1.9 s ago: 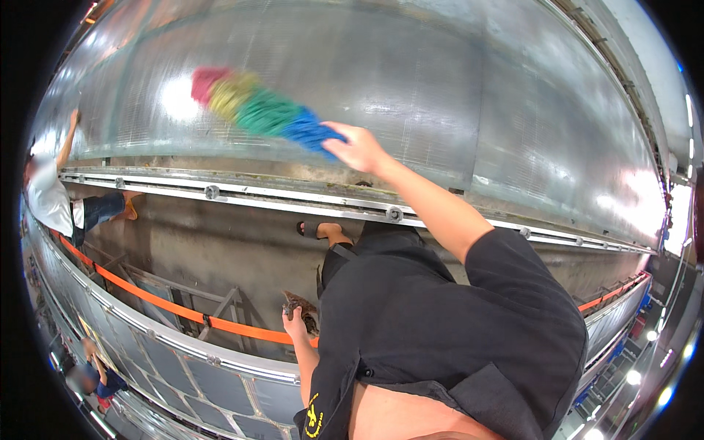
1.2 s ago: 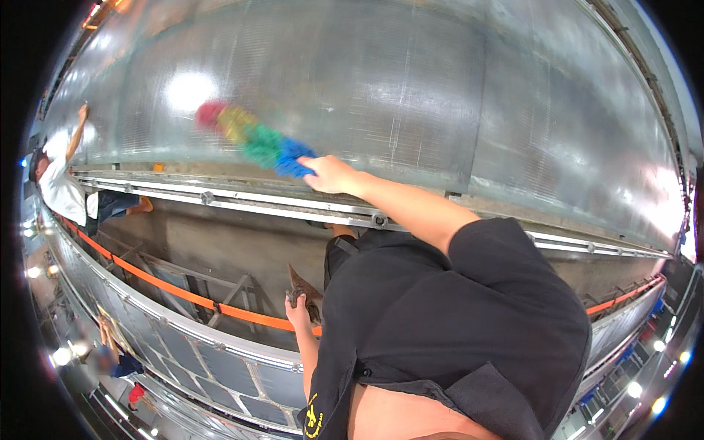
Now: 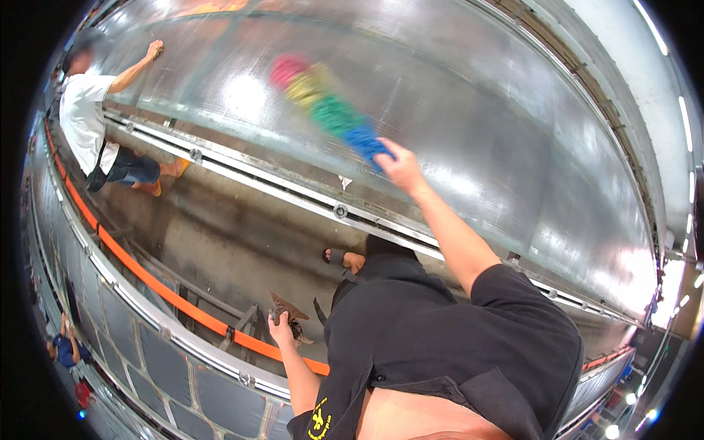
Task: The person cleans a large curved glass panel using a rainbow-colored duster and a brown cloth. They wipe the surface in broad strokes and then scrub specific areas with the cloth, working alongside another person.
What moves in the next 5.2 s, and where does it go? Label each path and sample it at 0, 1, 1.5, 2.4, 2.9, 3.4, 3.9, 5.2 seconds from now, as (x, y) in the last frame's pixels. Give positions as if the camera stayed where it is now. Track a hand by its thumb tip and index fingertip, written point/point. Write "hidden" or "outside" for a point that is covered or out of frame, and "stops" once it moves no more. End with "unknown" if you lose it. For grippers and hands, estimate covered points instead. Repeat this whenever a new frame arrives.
rainbow feather duster: (343, 121) (301, 68) (232, 89) (169, 118) (320, 63) (167, 92) (316, 120) (298, 104)
brown cloth: (287, 313) (245, 265) (243, 288) (187, 255) (192, 275) (136, 221) (134, 149) (244, 91)
left hand: (285, 312)/(275, 309) (244, 273)/(234, 270) (245, 290)/(234, 288) (186, 252)/(180, 250) (194, 274)/(193, 274) (141, 217)/(139, 219) (132, 143)/(133, 143) (134, 102)/(135, 107)
right hand: (377, 156)/(378, 139) (326, 102)/(330, 91) (250, 120)/(251, 109) (194, 135)/(196, 128) (311, 77)/(324, 77) (191, 107)/(196, 98) (314, 157)/(331, 150) (235, 88)/(254, 88)

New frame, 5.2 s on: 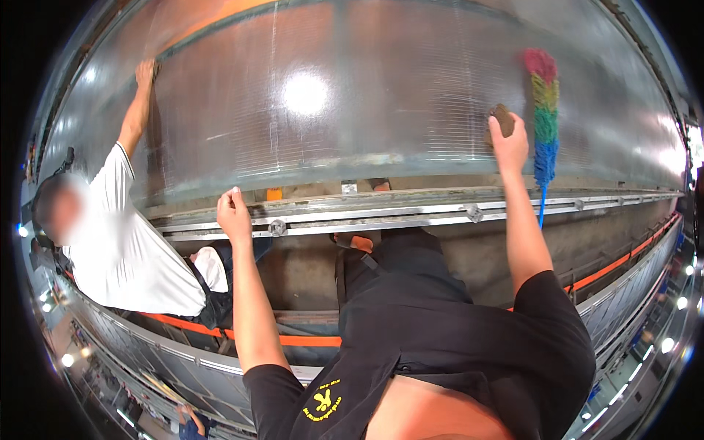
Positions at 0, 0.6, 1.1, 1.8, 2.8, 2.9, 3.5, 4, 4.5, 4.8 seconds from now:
brown cloth: (502, 121) (261, 125) (474, 97) (490, 37) (333, 39) (252, 74) (340, 118) (273, 119) (227, 46) (230, 154)
left hand: (235, 189)/(237, 192) (228, 193)/(234, 196) (234, 196)/(235, 199) (237, 199)/(239, 201) (240, 195)/(247, 196) (239, 193)/(247, 194) (206, 205)/(211, 207) (209, 205)/(213, 206) (218, 201)/(218, 200) (223, 195)/(223, 196)
right hand: (490, 118)/(505, 114) (259, 146)/(261, 135) (462, 92)/(472, 91) (475, 33)/(485, 32) (328, 50)/(337, 40) (233, 95)/(236, 82) (339, 115)/(343, 101) (275, 128)/(268, 114) (227, 47)/(227, 45) (231, 154)/(224, 144)

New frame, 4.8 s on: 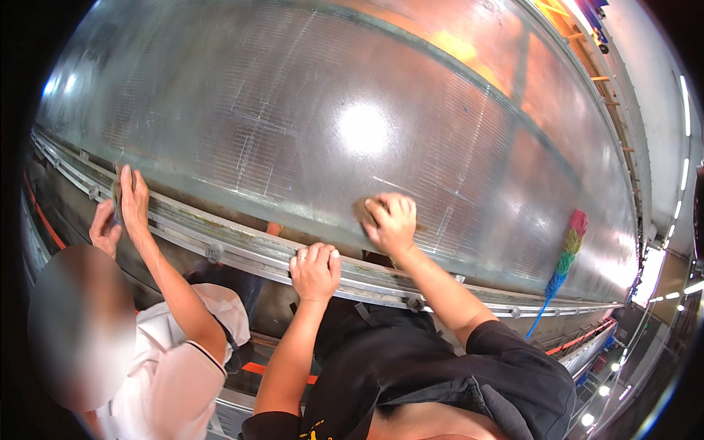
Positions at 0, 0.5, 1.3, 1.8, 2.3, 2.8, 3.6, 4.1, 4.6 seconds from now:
brown cloth: (368, 212) (377, 19) (441, 198) (351, 100) (343, 140) (515, 186) (368, 201) (349, 43) (272, 192)
left hand: (334, 252)/(330, 250) (336, 264)/(332, 257) (266, 271)/(266, 263) (270, 238)/(268, 237) (266, 236)/(267, 235) (274, 234)/(267, 233) (229, 212)/(239, 212) (188, 210)/(188, 213) (195, 200)/(194, 204)
right hand: (366, 212)/(368, 198) (370, 19)/(378, 14) (439, 198)/(448, 191) (348, 102)/(354, 94) (297, 144)/(300, 130) (512, 177)/(519, 184) (355, 205)/(362, 193) (341, 42)/(353, 41) (267, 190)/(272, 175)

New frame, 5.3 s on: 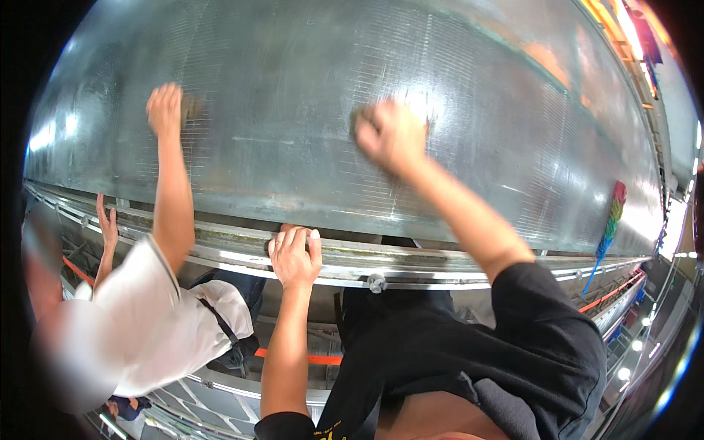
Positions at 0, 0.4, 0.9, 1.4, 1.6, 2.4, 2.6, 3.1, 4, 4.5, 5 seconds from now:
brown cloth: (368, 120) (330, 39) (315, 206) (299, 130) (369, 211) (444, 173) (351, 119) (348, 126) (357, 173) (333, 70) (378, 68)
left hand: (314, 234)/(309, 236) (314, 240)/(312, 243) (276, 233)/(279, 235) (267, 222)/(267, 226) (272, 221)/(272, 223) (274, 227)/(269, 231) (271, 227)/(266, 233) (273, 225)/(268, 230) (269, 224)/(266, 228) (272, 224)/(267, 231) (274, 229)/(269, 235)
right hand: (363, 125)/(371, 113) (327, 37)/(335, 30) (308, 203)/(306, 191) (300, 138)/(305, 126) (359, 206)/(361, 194) (440, 172)/(449, 168) (341, 128)/(351, 116) (348, 130)/(360, 123) (348, 175)/(361, 160) (322, 85)/(338, 74) (385, 52)/(401, 51)

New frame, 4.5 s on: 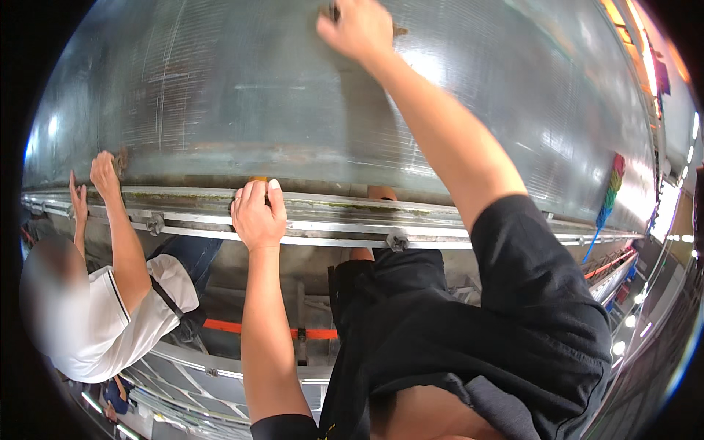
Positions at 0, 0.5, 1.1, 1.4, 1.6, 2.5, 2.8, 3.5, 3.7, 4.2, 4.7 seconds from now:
brown cloth: (336, 14) (382, 14) (430, 96) (443, 22) (446, 132) (388, 97) (417, 114) (429, 141) (450, 55) (436, 10) (335, 82)
left hand: (272, 183)/(267, 193) (275, 189)/(269, 198) (272, 188)/(267, 194) (267, 183)/(263, 189) (266, 181)/(260, 188) (286, 172)/(278, 168) (404, 80)/(396, 64) (435, 157)/(422, 136) (437, 28)/(428, 21) outside (311, 60)/(305, 55)
right hand: (324, 29)/(340, 19) outside (421, 92)/(435, 88) (433, 21)/(448, 23) (438, 129)/(452, 127) (380, 94)/(397, 87) (350, 85)/(361, 75) (374, 147)/(375, 130) (395, 29)/(401, 16) outside (280, 73)/(283, 61)

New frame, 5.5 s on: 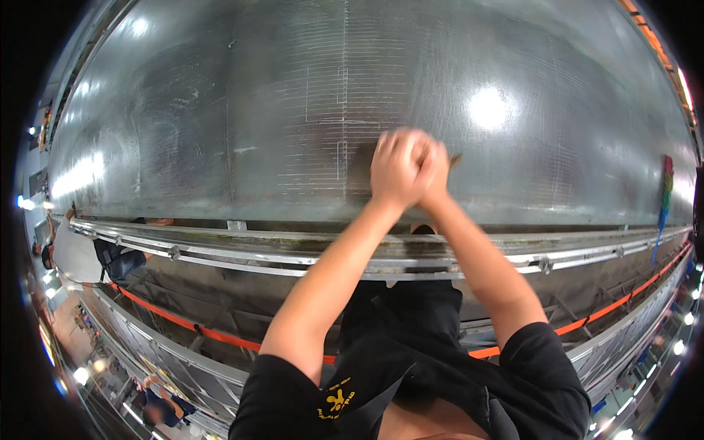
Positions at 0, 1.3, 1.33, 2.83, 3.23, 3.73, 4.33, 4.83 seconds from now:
brown cloth: (452, 161) (359, 205) (360, 188) (362, 26) (360, 35) (358, 47) (279, 206) (270, 35)
left hand: (432, 151)/(422, 139) (325, 177)/(324, 178) (324, 167)/(323, 168) outside (329, 120)/(329, 126) outside/(333, 7) (247, 193)/(249, 190) (232, 5)/(240, 9)
right hand: (395, 159)/(396, 149) (317, 190)/(322, 188) (315, 183)/(321, 181) outside (316, 137)/(323, 125) (310, 24)/(321, 17) (248, 198)/(251, 193) (228, 34)/(236, 23)

